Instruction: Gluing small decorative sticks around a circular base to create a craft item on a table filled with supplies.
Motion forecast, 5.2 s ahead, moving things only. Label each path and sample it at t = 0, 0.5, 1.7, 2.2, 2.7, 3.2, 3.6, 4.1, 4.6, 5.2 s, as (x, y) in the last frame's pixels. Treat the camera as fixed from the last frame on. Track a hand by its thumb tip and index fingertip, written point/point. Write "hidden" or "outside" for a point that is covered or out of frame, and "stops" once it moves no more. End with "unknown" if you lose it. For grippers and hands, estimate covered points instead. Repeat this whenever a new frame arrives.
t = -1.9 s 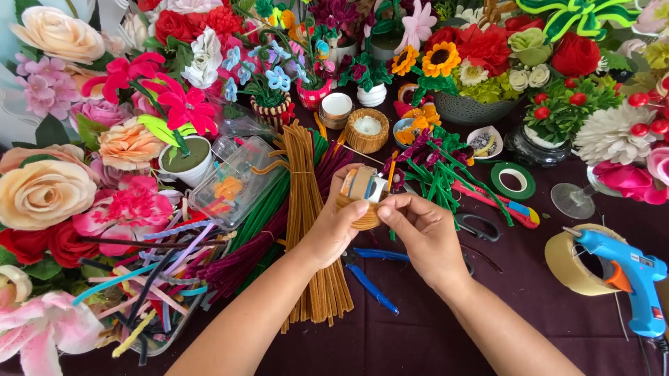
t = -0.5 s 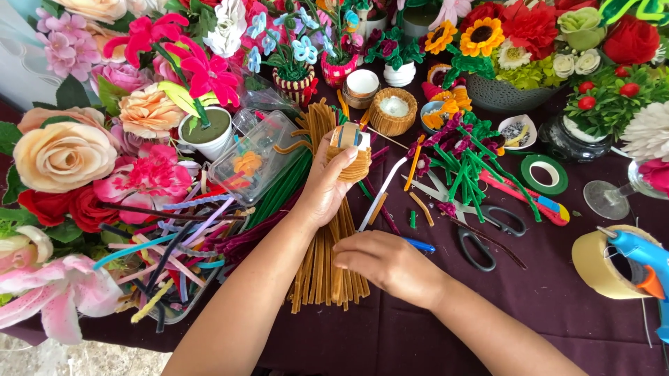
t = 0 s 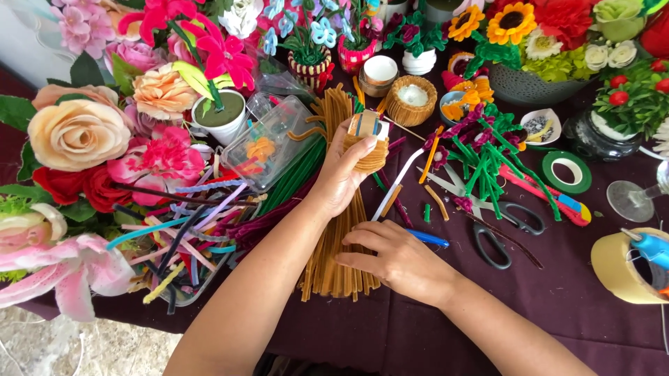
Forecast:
small round pot partly wrapped in brown pipe cleaners: (367, 142) (369, 142) (365, 141) (367, 142) (382, 151) (387, 161) (396, 166) (395, 167) (387, 155) (391, 156)
single brown pipe cleaner: hidden hidden (401, 339) (416, 247) (427, 174) (519, 223) (516, 225) (511, 221) (514, 229) (523, 243)
left hand: (373, 141)/(364, 121) (377, 144)/(366, 121) (368, 141)/(367, 122) (371, 145)/(366, 119) (411, 183)/(381, 122) (400, 184)/(402, 129) (402, 188)/(418, 143) (401, 192)/(412, 142) (405, 183)/(387, 139) (423, 183)/(389, 140)
right hand: (358, 252)/(345, 258) (351, 259)/(342, 263) (401, 322)/(385, 318) unknown

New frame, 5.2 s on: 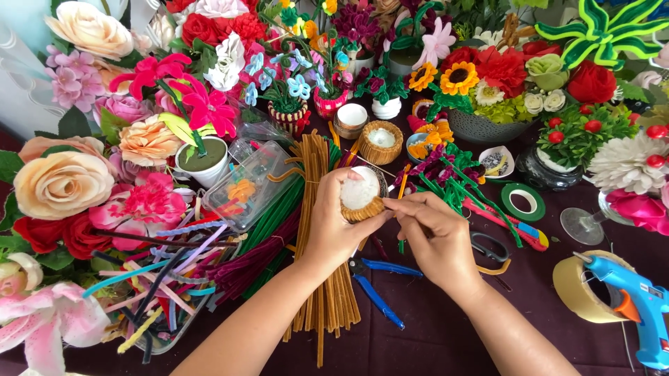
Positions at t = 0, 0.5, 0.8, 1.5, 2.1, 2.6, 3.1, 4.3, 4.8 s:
small round pot partly wrapped in brown pipe cleaners: (362, 193) (363, 193) (367, 200) (367, 206) (345, 185) (342, 185) (349, 189) (353, 193) (327, 181)
single brown pipe cleaner: (481, 268) (482, 274) (482, 274) (481, 271) (429, 190) (424, 173) (434, 188) (463, 191) (440, 223)
blue-handled wire cutters: (374, 279) (374, 279) (374, 279) (374, 279) (374, 279) (394, 240) (382, 226) (384, 228) (364, 267)
left hand: (392, 216)/(359, 178) (386, 212)/(361, 183) (371, 194)/(366, 182) (374, 205)/(377, 184) (345, 179)/(349, 169) (339, 173)/(342, 171) (351, 187)/(343, 171) (359, 188)/(349, 172) (324, 177)/(319, 161)
right hand: (403, 211)/(385, 203) (394, 214)/(387, 206) (394, 212)/(388, 205) (388, 218)/(389, 207) (364, 309)/(373, 254) (395, 266)/(387, 244) (379, 239)/(362, 235) (381, 226)/(367, 241) (355, 278)/(379, 253)

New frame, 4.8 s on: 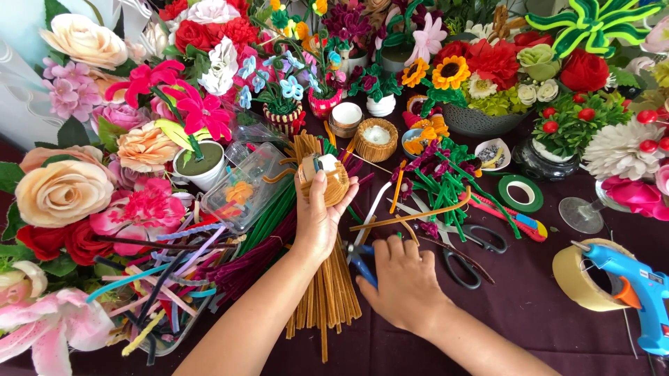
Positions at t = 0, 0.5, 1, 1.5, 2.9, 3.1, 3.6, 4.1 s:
small round pot partly wrapped in brown pipe cleaners: (323, 180) (348, 187) (355, 192) (370, 203) (353, 189) (349, 187) (354, 186) (360, 196)
single brown pipe cleaner: (418, 215) (418, 215) (418, 215) (418, 215) (418, 215) (429, 215) (412, 186) (463, 229)
blue-handled wire cutters: (363, 263) (369, 272) stops
left hand: (320, 176)/(315, 160) (350, 187)/(344, 165) (360, 194)/(348, 167) (380, 207)/(370, 174) (360, 194)/(350, 164) (318, 176)/(345, 160) (381, 205)/(348, 155) (382, 215)/(360, 166)
right hand: (355, 275)/(378, 249) (357, 292)/(376, 254) (379, 227)/(377, 222) (390, 210)/(385, 210) (391, 206)/(385, 200) (371, 228)/(370, 222) (428, 183)/(425, 194) (399, 207)/(396, 206)

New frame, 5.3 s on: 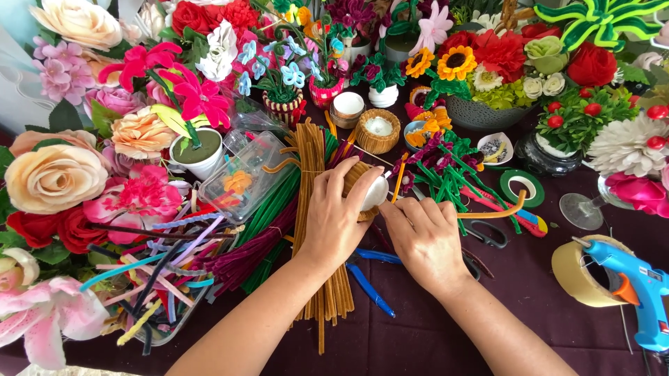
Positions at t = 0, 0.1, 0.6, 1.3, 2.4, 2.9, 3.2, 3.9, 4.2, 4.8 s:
small round pot partly wrapped in brown pipe cleaners: (366, 191) (366, 192) (360, 190) (362, 188) (354, 187) (340, 178) (338, 178) (354, 188) (354, 189) (331, 176)
single brown pipe cleaner: (465, 216) (465, 217) (463, 237) (463, 241) (404, 203) (396, 167) (401, 161) (419, 176) (419, 174) (401, 200)
blue-handled wire cutters: (367, 268) (367, 268) (367, 268) (367, 268) (367, 268) (361, 264) (394, 218) (383, 217) (384, 218) (380, 225)
left hand: (369, 209)/(380, 169) (369, 210)/(379, 170) (385, 214)/(358, 163) (386, 220)/(360, 171) (364, 187)/(362, 173) (341, 167)/(347, 164) (340, 167)/(338, 164) (360, 179)/(355, 171) (361, 179)/(356, 171) (338, 168)/(330, 157)
right hand: (391, 208)/(385, 209) (391, 208)/(385, 211) (398, 207)/(382, 201) (392, 206)/(379, 200) (382, 217)/(387, 212) (368, 292)/(370, 245) (386, 231)/(381, 219) (382, 219)/(372, 231) (381, 217)/(374, 234) (368, 237)/(382, 225)

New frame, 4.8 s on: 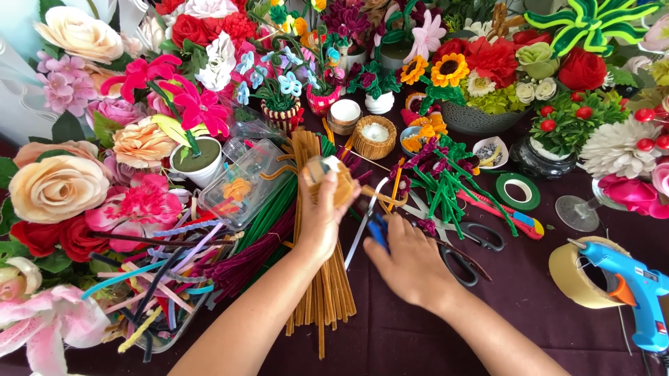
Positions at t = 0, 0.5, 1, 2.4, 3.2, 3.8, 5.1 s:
small round pot partly wrapped in brown pipe cleaners: (328, 182) (350, 189) (368, 202) (359, 194) (366, 204) (370, 209) (360, 192)
single brown pipe cleaner: (397, 205) hidden hidden (395, 207) hidden hidden (379, 204)
blue-handled wire cutters: (377, 230) (370, 264) stops
left hand: (335, 174)/(327, 163) (359, 192)/(345, 164) (374, 209)/(366, 175) (387, 214)/(351, 161) (370, 227)/(380, 175) (373, 234)/(381, 179) (368, 209)/(361, 159)
right hand: (366, 242)/(380, 230) (379, 217)/(377, 207) (394, 206)/(386, 208) (402, 199)/(400, 190) (379, 225)/(378, 222) (375, 230)/(376, 226) (398, 211)/(387, 207)

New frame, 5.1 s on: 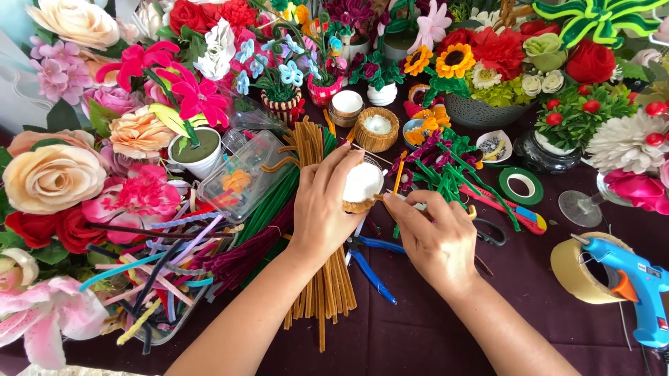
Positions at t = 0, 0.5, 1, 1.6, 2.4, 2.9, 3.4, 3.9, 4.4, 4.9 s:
small round pot partly wrapped in brown pipe cleaners: (361, 185) (366, 189) (367, 190) (361, 185) (365, 192) (363, 192) (341, 177) (339, 177) (347, 186) (348, 187)
single brown pipe cleaner: (380, 197) hidden hidden (388, 201) hidden hidden (376, 171) (376, 163) (388, 174) (388, 174)
blue-handled wire cutters: (370, 257) (370, 257) (370, 257) (370, 257) (370, 257) (370, 257) (364, 255) (376, 212) stops
left hand: (369, 202)/(362, 150) (368, 201)/(373, 158) (371, 201)/(371, 159) (390, 213)/(356, 153) (377, 196)/(367, 166) (377, 196)/(371, 174) (342, 166)/(344, 165) (340, 164)/(340, 163) (355, 175)/(347, 167) (355, 176)/(349, 170)
right hand: (400, 204)/(388, 200) (394, 208)/(384, 209) (391, 207)/(383, 209) (395, 205)/(379, 196) (390, 205)/(383, 201) (386, 206)/(385, 204) (366, 283)/(375, 233) (378, 226)/(369, 213) (382, 218)/(367, 217) (378, 217)/(372, 226)

